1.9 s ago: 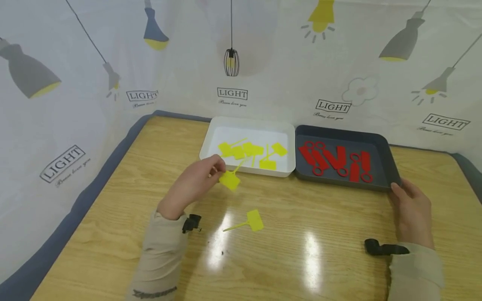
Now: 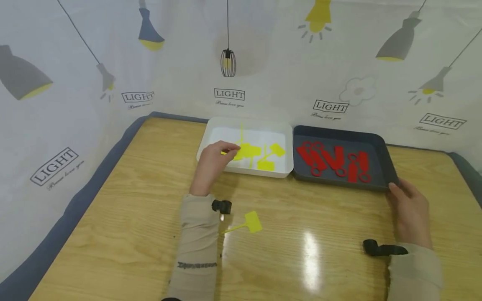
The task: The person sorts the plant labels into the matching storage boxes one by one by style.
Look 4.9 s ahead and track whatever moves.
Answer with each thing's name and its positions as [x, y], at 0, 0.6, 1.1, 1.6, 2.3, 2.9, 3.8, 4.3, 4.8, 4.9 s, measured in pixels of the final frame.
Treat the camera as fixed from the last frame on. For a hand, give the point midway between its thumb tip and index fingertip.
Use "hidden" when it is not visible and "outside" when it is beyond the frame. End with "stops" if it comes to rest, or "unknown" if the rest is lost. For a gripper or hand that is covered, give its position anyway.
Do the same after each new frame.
yellow T-shaped plant label: [241, 154] [244, 158] [246, 161] stops
left hand: [239, 149] [243, 156] [245, 159] [246, 160] [243, 164] [244, 160] [245, 151] [255, 176] [252, 181] [251, 184]

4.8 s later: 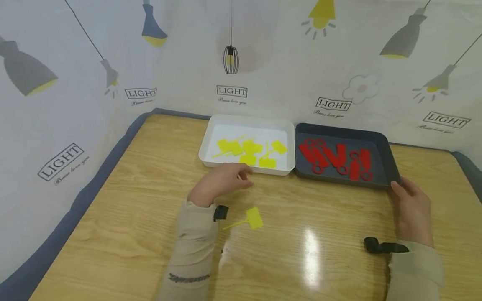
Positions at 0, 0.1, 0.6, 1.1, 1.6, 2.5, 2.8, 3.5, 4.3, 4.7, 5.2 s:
yellow T-shaped plant label: [254, 218] [254, 218] [254, 218] [254, 218] [254, 219] [249, 210] [247, 204] [245, 188] [242, 182] [242, 179] [240, 176]
left hand: [253, 178] [252, 181] [247, 198] [254, 210] [252, 213] [248, 207] [247, 199] [245, 182] [242, 177] stops

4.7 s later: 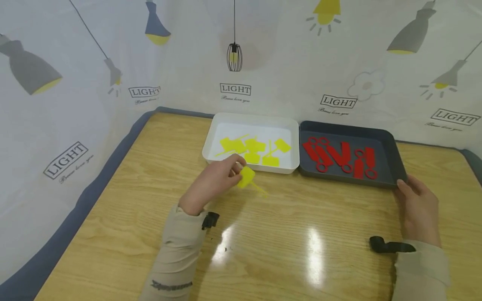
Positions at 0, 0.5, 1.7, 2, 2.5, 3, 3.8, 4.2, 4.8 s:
yellow T-shaped plant label: [246, 177] [244, 174] [248, 147] [242, 136] stops
left hand: [245, 170] [245, 173] [250, 153] [248, 148] [245, 142] [242, 141] [246, 145] stops

